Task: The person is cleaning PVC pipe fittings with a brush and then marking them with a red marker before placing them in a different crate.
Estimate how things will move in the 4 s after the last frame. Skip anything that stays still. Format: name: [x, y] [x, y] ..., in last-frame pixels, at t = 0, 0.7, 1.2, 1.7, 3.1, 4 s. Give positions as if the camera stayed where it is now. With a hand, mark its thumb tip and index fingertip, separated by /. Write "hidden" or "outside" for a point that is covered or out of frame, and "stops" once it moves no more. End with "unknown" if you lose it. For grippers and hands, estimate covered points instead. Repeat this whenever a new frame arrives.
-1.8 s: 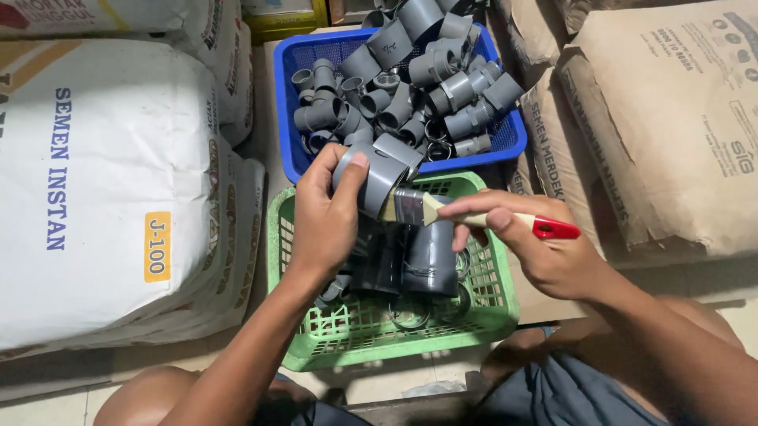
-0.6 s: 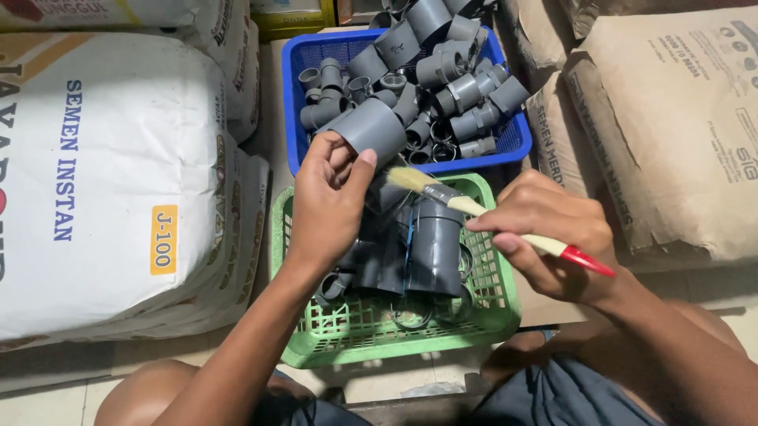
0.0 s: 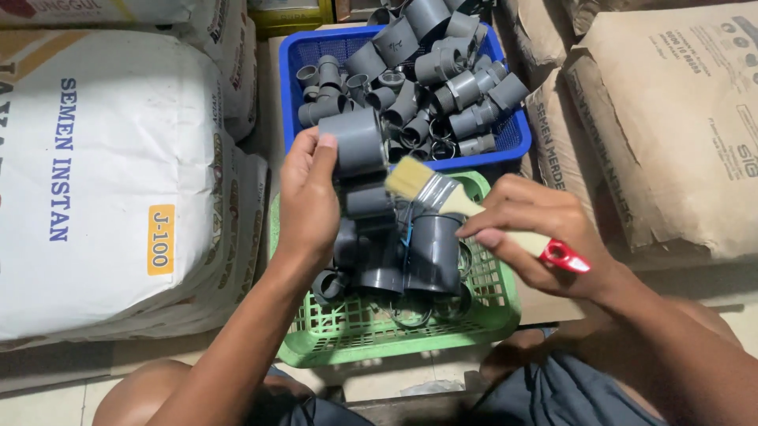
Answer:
paintbrush with red-tipped cream handle: [480, 215] [440, 240] [458, 229] [493, 239] [440, 236] [426, 253]
tied bundle of grey PVC couplings: [359, 163] [374, 173] [357, 165] [358, 168] [344, 140] [362, 154]
left hand: [326, 136]/[347, 134] [320, 129]/[336, 152] [302, 125]/[321, 154] [289, 122]/[313, 133] [311, 121]/[319, 111] [308, 127]/[319, 128]
right hand: [477, 238]/[463, 236] [432, 259]/[407, 222] [461, 238]/[434, 220] [483, 225]/[464, 239] [455, 261]/[424, 234] [471, 268]/[431, 260]

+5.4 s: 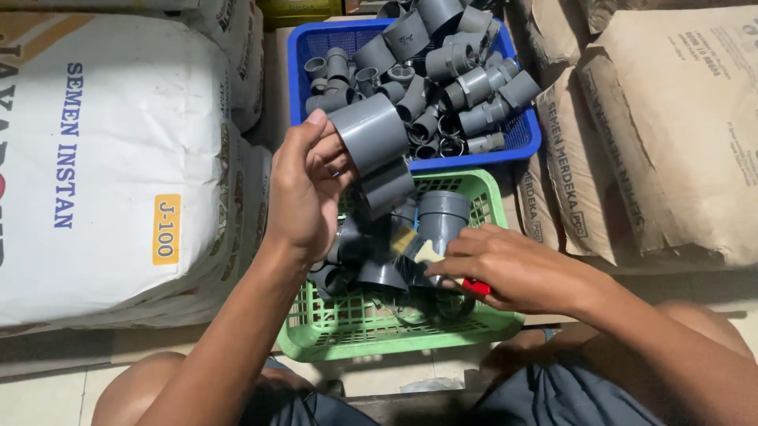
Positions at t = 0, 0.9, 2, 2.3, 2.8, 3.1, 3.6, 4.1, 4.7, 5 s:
paintbrush with red-tipped cream handle: [438, 263] [440, 232] [440, 211] [436, 257] [442, 232] [430, 256] [426, 242] [425, 254] [470, 191] [431, 249]
tied bundle of grey PVC couplings: [374, 154] [370, 158] [362, 160] [364, 154] [360, 157] [360, 155] [357, 154] [380, 165] [379, 169] [372, 151]
left hand: [320, 115]/[358, 122] [331, 128]/[352, 141] [332, 126]/[336, 153] [323, 121]/[344, 137] [325, 127]/[348, 133] [326, 128]/[339, 141] [331, 129]/[335, 153] [324, 127]/[365, 127] [350, 132]/[368, 153] [316, 121]/[368, 116]
right hand: [481, 290]/[445, 276] [449, 260]/[432, 232] [459, 252]/[440, 227] [446, 276]/[426, 257] [452, 261]/[438, 232] [442, 278]/[424, 256] [455, 254]/[421, 243] [467, 275]/[430, 261] [490, 233]/[478, 199] [446, 275]/[427, 250]

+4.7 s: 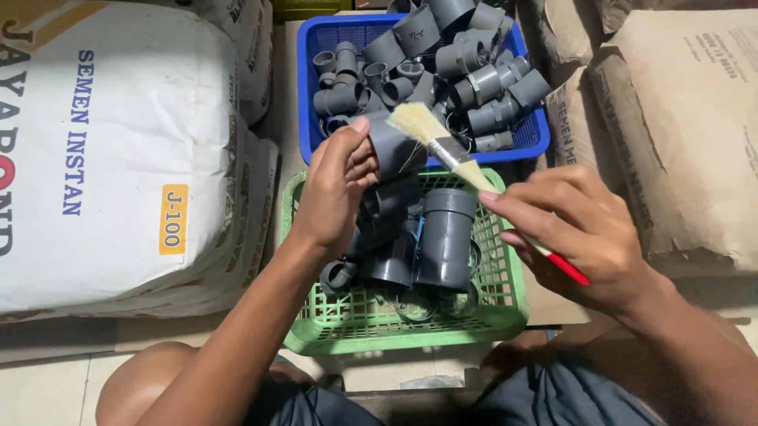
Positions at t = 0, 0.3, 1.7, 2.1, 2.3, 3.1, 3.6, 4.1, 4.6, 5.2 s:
paintbrush with red-tipped cream handle: [483, 189] [441, 247] [548, 165] [461, 181] [444, 199] [466, 183] [423, 173] [377, 137] [401, 155] [361, 138]
tied bundle of grey PVC couplings: [391, 166] [385, 147] [396, 190] [428, 227] [431, 235] [457, 225] [471, 217] [494, 193] [502, 189] [504, 185]
left hand: [364, 127]/[380, 149] [331, 115]/[381, 112] [376, 120]/[336, 170] [427, 164]/[390, 210] [419, 166]/[393, 218] [468, 228]/[491, 191] [417, 158]/[418, 142] [307, 101]/[310, 93] [394, 147]/[405, 147] [356, 123]/[373, 133]
right hand: [502, 233]/[491, 198] [455, 273]/[437, 248] [598, 155]/[561, 162] [473, 221]/[448, 182] [448, 291]/[437, 194] [493, 233]/[454, 195] [513, 213]/[477, 150] [521, 185]/[507, 132] [531, 174]/[522, 125] [543, 175]/[533, 117]

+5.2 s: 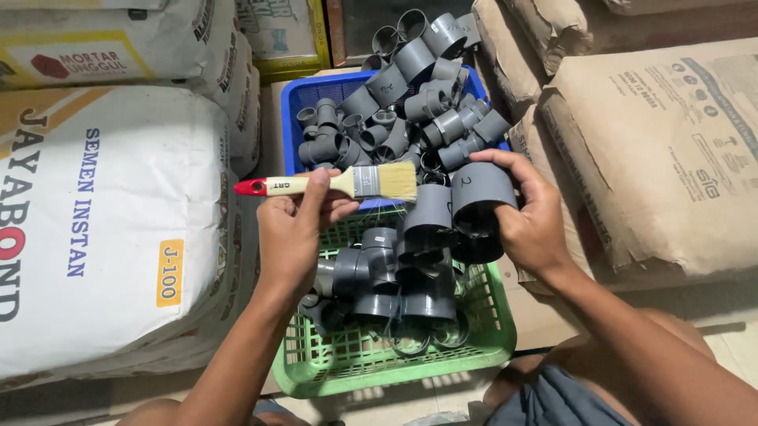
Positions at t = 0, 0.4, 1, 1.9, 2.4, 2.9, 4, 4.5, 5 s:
paintbrush with red-tipped cream handle: [329, 183] [342, 187] [334, 191] [363, 202] [340, 196] [343, 200] [451, 200] stops
tied bundle of grey PVC couplings: [459, 213] [459, 217] [462, 218] [466, 220] [474, 215] [458, 220] [471, 221] [468, 221] [467, 231]
left hand: [322, 171]/[340, 178] [335, 176]/[353, 180] [330, 180]/[347, 182] [359, 191]/[373, 195] [345, 189]/[354, 191] [354, 195]/[360, 197] unknown
right hand: [492, 201]/[475, 154] [487, 213]/[463, 162] [489, 217]/[463, 167] [488, 221]/[464, 170] [508, 209]/[481, 155] [459, 229]/[450, 170] [440, 229]/[442, 220] [441, 231]/[440, 223] [441, 231]/[447, 222]

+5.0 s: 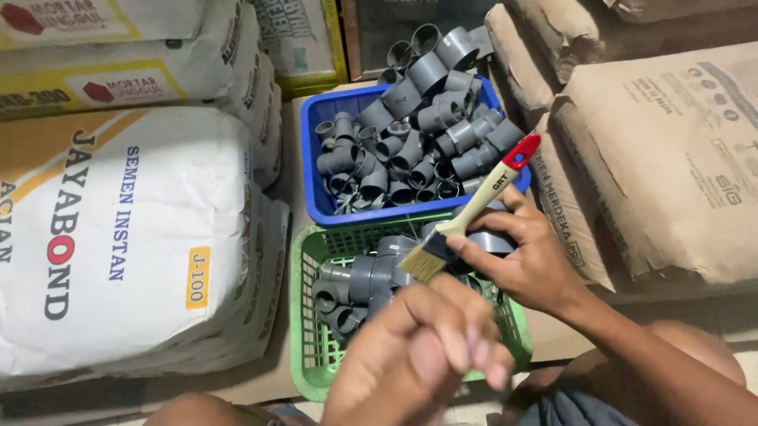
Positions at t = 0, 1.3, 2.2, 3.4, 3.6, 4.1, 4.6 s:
paintbrush with red-tipped cream handle: [468, 213] [378, 215] [369, 240] [360, 218] [368, 223] [361, 216] [366, 225]
tied bundle of grey PVC couplings: [480, 243] [478, 232] [471, 221] [477, 227] [472, 232] [466, 236] [475, 235]
left hand: [433, 349]/[459, 361] [376, 208]/[376, 215] [363, 229]/[361, 244] [352, 207]/[370, 228] [368, 217]/[382, 234] [358, 207]/[376, 229] [364, 217]/[388, 247]
right hand: [454, 243]/[460, 235] [465, 249]/[487, 200] [469, 227]/[495, 192] [468, 241]/[496, 203] [462, 245]/[489, 205] [453, 253]/[481, 210] [464, 250]/[490, 205]

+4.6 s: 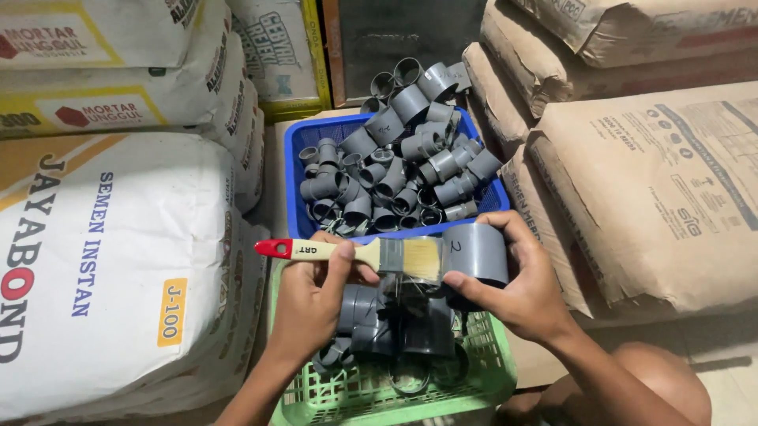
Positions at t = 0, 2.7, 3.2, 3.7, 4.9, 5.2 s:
paintbrush with red-tipped cream handle: [352, 253] [443, 226] [441, 227] [447, 228] [339, 242] [355, 253]
tied bundle of grey PVC couplings: [459, 263] [478, 271] [471, 269] [473, 272] [475, 248] [464, 252]
right hand: [450, 278]/[474, 233] [447, 274]/[448, 263] [446, 274]/[450, 262] [449, 275]/[453, 262] [476, 258]/[497, 206] [461, 264]/[480, 212]

